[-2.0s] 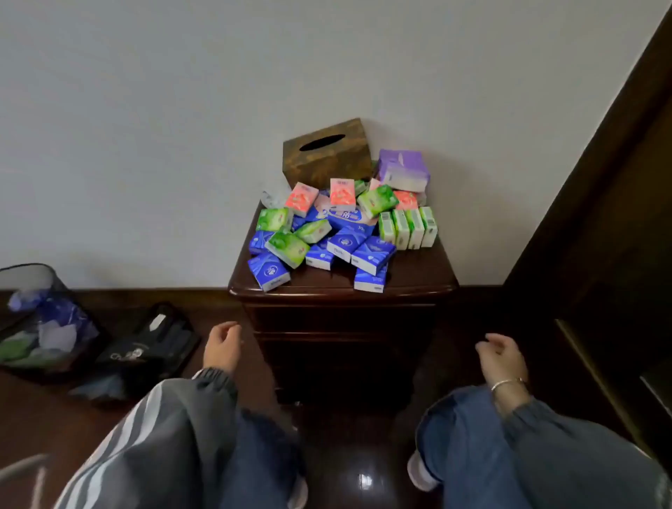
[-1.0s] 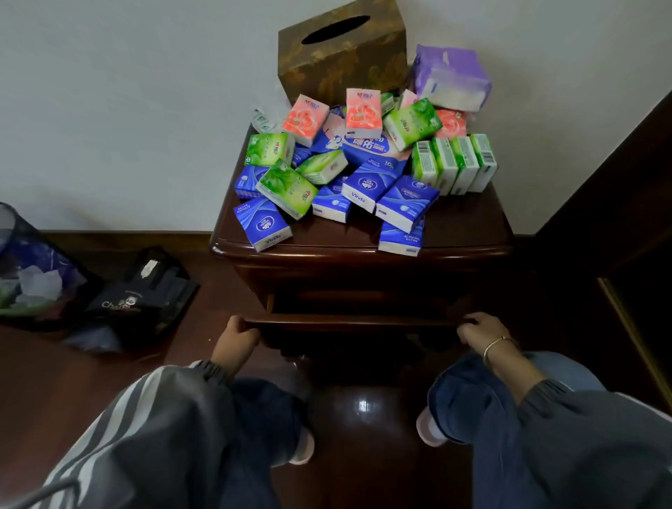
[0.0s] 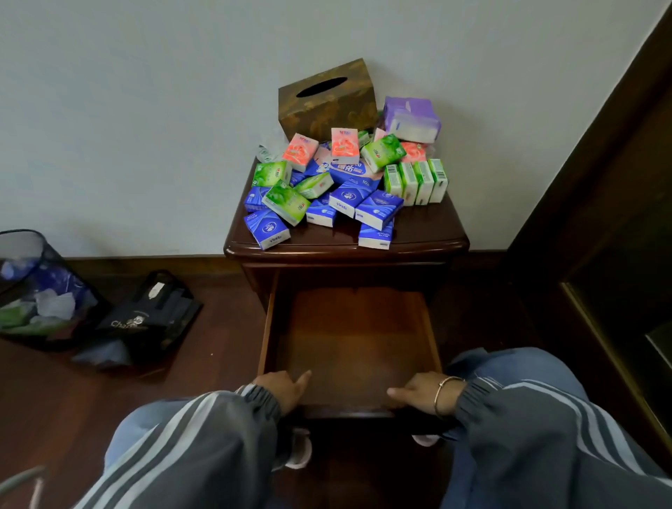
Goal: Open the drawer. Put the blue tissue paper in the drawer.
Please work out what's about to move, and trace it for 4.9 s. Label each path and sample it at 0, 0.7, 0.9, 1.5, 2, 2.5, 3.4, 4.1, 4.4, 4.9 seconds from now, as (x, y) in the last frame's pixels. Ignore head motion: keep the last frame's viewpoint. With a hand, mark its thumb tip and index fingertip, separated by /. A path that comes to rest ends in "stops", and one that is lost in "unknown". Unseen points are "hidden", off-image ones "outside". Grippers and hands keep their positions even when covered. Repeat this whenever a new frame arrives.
blue tissue pack: (267, 229) (267, 229) (267, 229) (271, 227) (261, 223) (271, 238) hidden (330, 195) (316, 296) (332, 326)
blue tissue pack: (350, 197) (350, 197) (350, 197) (350, 197) (350, 197) (350, 197) (364, 180) (313, 167) (293, 290) (307, 325)
pair of blue tissue packs: (377, 218) (377, 218) (377, 218) (377, 218) (374, 216) (377, 216) (395, 222) (397, 222) (393, 222) (395, 215)
left hand: (309, 372)/(286, 400) (310, 395)/(292, 405) (307, 401)/(300, 401) (271, 213)/(243, 200) (278, 222)/(236, 203) (288, 233)/(252, 222) (367, 193)/(348, 179) (332, 166)/(311, 158) (309, 276)/(308, 276) (317, 307)/(317, 311)
right hand: (385, 389)/(412, 409) (388, 397)/(404, 412) (387, 394)/(399, 400) (382, 213)/(403, 178) (361, 225)/(384, 194) (365, 226)/(388, 196) (386, 232)/(404, 200) (387, 231)/(406, 200) (385, 229)/(400, 197) (387, 227)/(404, 180)

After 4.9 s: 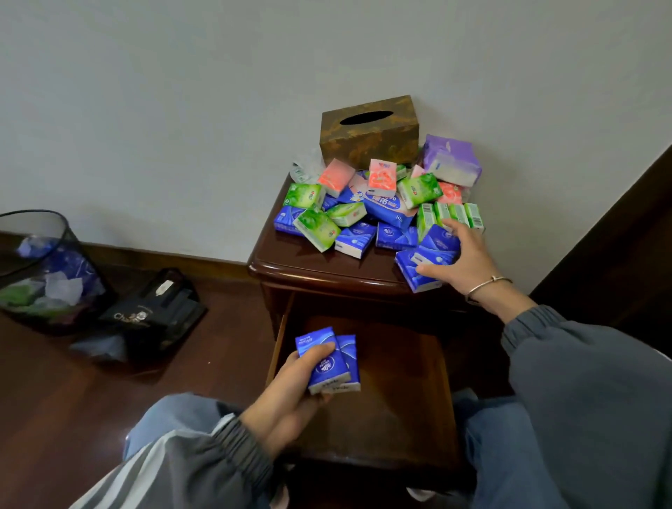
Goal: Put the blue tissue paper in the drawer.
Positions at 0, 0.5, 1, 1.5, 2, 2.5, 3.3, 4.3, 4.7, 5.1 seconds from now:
blue tissue pack: (348, 364) (356, 357) (350, 358) (292, 338) (236, 344) (246, 348) (322, 377) (315, 429) (314, 429) hidden
blue tissue pack: (322, 359) (331, 355) (323, 356) (268, 344) (220, 349) (230, 350) (319, 372) (314, 424) stops
pair of blue tissue packs: (428, 258) (419, 265) (419, 266) (420, 280) (314, 403) (289, 420) stops
left hand: (338, 345)/(334, 345) (343, 343)/(341, 340) (336, 343)/(337, 340) (283, 335)/(292, 330) (230, 336)/(233, 332) (241, 339)/(243, 335) (266, 355)/(250, 355) (270, 386)/(281, 386) (271, 388)/(281, 390) (263, 373)/(262, 367)
right hand: (417, 268)/(440, 222) (418, 292)/(410, 239) (408, 253)/(427, 257) (405, 281)/(408, 274) (304, 403)/(314, 401) (293, 422)/(293, 423) (324, 371)/(332, 361) (318, 421)/(325, 409) (321, 427)/(322, 404) (341, 372)/(335, 356)

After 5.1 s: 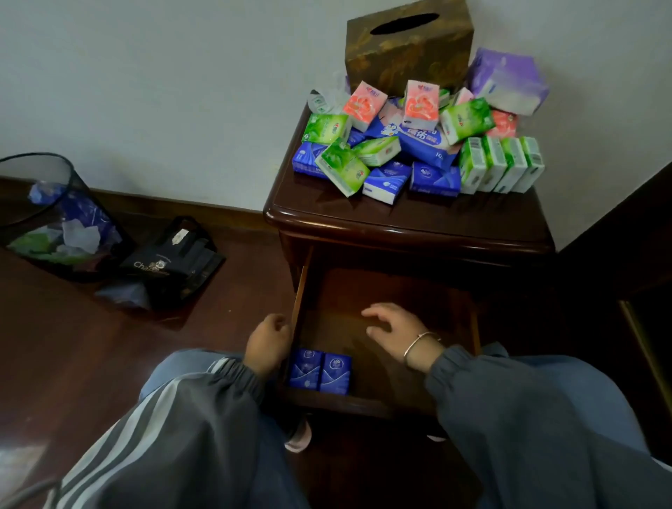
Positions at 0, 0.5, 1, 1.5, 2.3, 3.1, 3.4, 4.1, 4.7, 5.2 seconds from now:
blue tissue pack: (386, 183) (386, 183) (399, 175) (405, 179) hidden (423, 202) (298, 166) (293, 181) stops
blue tissue pack: (435, 179) (435, 179) (435, 179) (435, 179) (451, 184) (440, 196) (314, 156) (304, 173) stops
green tissue pack: (342, 168) (342, 168) (342, 168) (342, 168) (342, 168) (342, 168) (342, 168) (337, 160) (363, 194) (363, 194)
green tissue pack: (327, 129) (327, 129) (327, 129) (327, 129) (327, 129) (327, 129) (327, 129) (327, 129) (327, 129) (320, 106)
left hand: (286, 324)/(285, 318) (368, 211)/(371, 192) (410, 203)/(389, 172) (421, 200)/(399, 177) (446, 203)/(441, 163) (441, 221)/(417, 196) (322, 184)/(292, 169) (305, 195)/(272, 178) stops
right hand: (368, 326)/(362, 309) (481, 216)/(518, 194) (487, 219)/(513, 202) (491, 220)/(511, 204) (490, 220)/(509, 204) (492, 221)/(510, 205) (494, 222)/(511, 207) (327, 176)/(344, 139) (327, 144)/(340, 122) (325, 122)/(337, 90)

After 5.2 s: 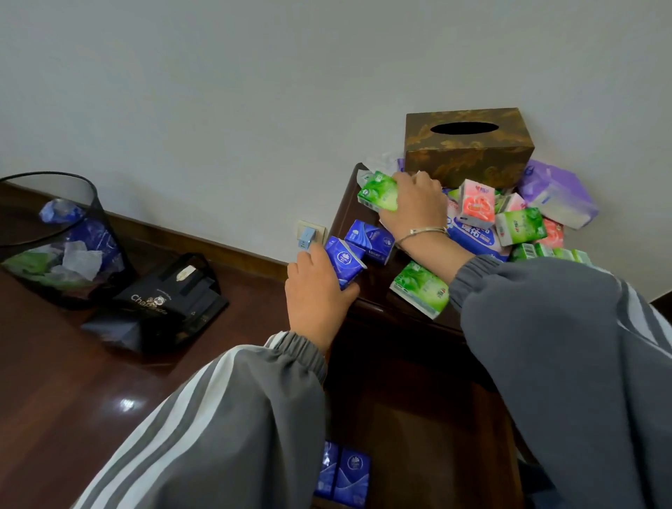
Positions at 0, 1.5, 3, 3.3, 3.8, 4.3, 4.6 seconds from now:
blue tissue pack: (342, 263) (341, 263) (342, 265) (340, 265) (343, 292) (390, 448) (357, 424)
blue tissue pack: (354, 254) (354, 252) (354, 254) (353, 254) (361, 277) (410, 448) (376, 421)
blue tissue pack: (370, 240) (370, 240) (363, 238) (376, 222) (481, 255) (489, 444) (447, 453)
blue tissue pack: hidden (382, 237) (378, 242) (393, 227) (511, 263) (570, 495) (526, 502)
green tissue pack: (379, 192) (477, 305) stops
left hand: (355, 278)/(320, 250) (353, 276)/(323, 257) (353, 278)/(322, 255) (352, 279)/(321, 253) (367, 307)/(336, 273) (421, 483)/(387, 436) (388, 446)/(357, 422)
right hand: (382, 208)/(397, 180) (365, 256)/(375, 221) (366, 268)/(374, 229) (367, 250)/(391, 209) (458, 289)/(474, 227) (473, 475)/(493, 432) (446, 500)/(459, 438)

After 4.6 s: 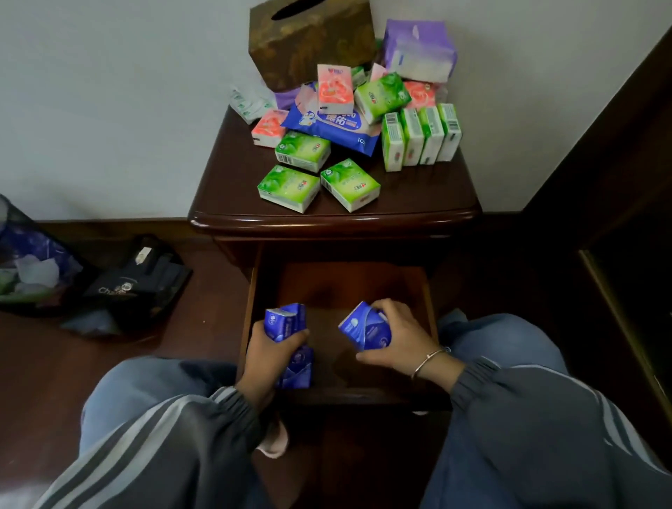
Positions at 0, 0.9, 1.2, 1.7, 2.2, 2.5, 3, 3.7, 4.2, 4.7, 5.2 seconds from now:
blue tissue pack: (279, 324) (255, 304) (253, 304) (251, 301) (243, 297) (246, 294) (252, 300) (273, 306) (319, 336) (334, 340) (334, 369)
blue tissue pack: (297, 318) (275, 299) (273, 299) (272, 295) (264, 290) (266, 287) (272, 293) (292, 303) (337, 329) (359, 367) (362, 369)
blue tissue pack: (357, 323) (338, 378) (338, 378) (331, 375) (318, 352) (312, 362) (312, 362) (312, 362) (312, 362) (312, 362) hidden
blue tissue pack: (372, 329) (348, 351) (344, 350) (332, 345) (332, 345) (332, 345) (339, 361) (350, 370) (350, 370) (350, 370) hidden
left hand: (307, 333)/(282, 324) (287, 307)/(263, 303) (284, 306)/(260, 303) (282, 304)/(258, 301) (275, 298)/(254, 297) (278, 294)/(258, 294) (284, 300)/(261, 300) (302, 315)/(276, 303) (326, 331)/(322, 319) (333, 340)/(322, 329) (330, 361)/(334, 339)
right hand: (356, 358)/(368, 309) (375, 363)/(370, 329) (366, 344)/(367, 326) (341, 374)/(343, 370) (327, 337)/(324, 331) (333, 336)/(325, 317) (358, 356)/(343, 335) (314, 307)/(311, 315) (335, 319)/(329, 316) (363, 351)/(364, 346) (362, 361)/(362, 347)

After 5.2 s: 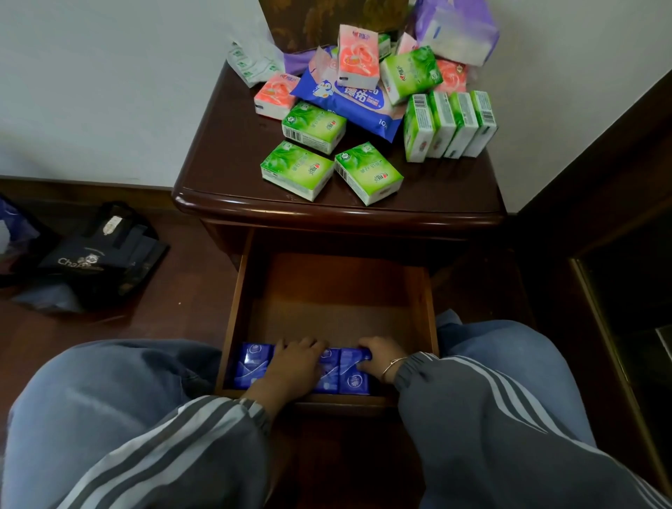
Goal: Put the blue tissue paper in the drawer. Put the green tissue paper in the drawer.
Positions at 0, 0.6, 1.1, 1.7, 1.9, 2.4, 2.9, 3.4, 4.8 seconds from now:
green tissue pack: (297, 171) (297, 171) (299, 171) (317, 166) (369, 174) (358, 176) (278, 156) (283, 158) (234, 189)
green tissue pack: (369, 173) (369, 173) (369, 173) (369, 173) (369, 173) (364, 198) (295, 169) (296, 169) (261, 185)
pair of green tissue packs: (428, 126) (428, 126) (428, 126) (428, 126) (428, 126) (428, 126) (428, 126) (428, 113) (442, 241)
left hand: (322, 360)/(327, 337) (327, 351)/(324, 324) (289, 194)/(291, 129) (313, 193)/(318, 135) (347, 182)/(377, 143) (349, 203)/(356, 155) (287, 187)/(256, 160) (289, 187)/(257, 156) (270, 204)/(237, 192)
right hand: (356, 363)/(355, 346) (348, 360)/(350, 337) (443, 207)/(450, 180) (425, 226)/(437, 183) (427, 225)/(437, 182) (431, 225)/(438, 182) (438, 195)/(444, 173) (409, 130)/(448, 114) (461, 248)/(451, 241)

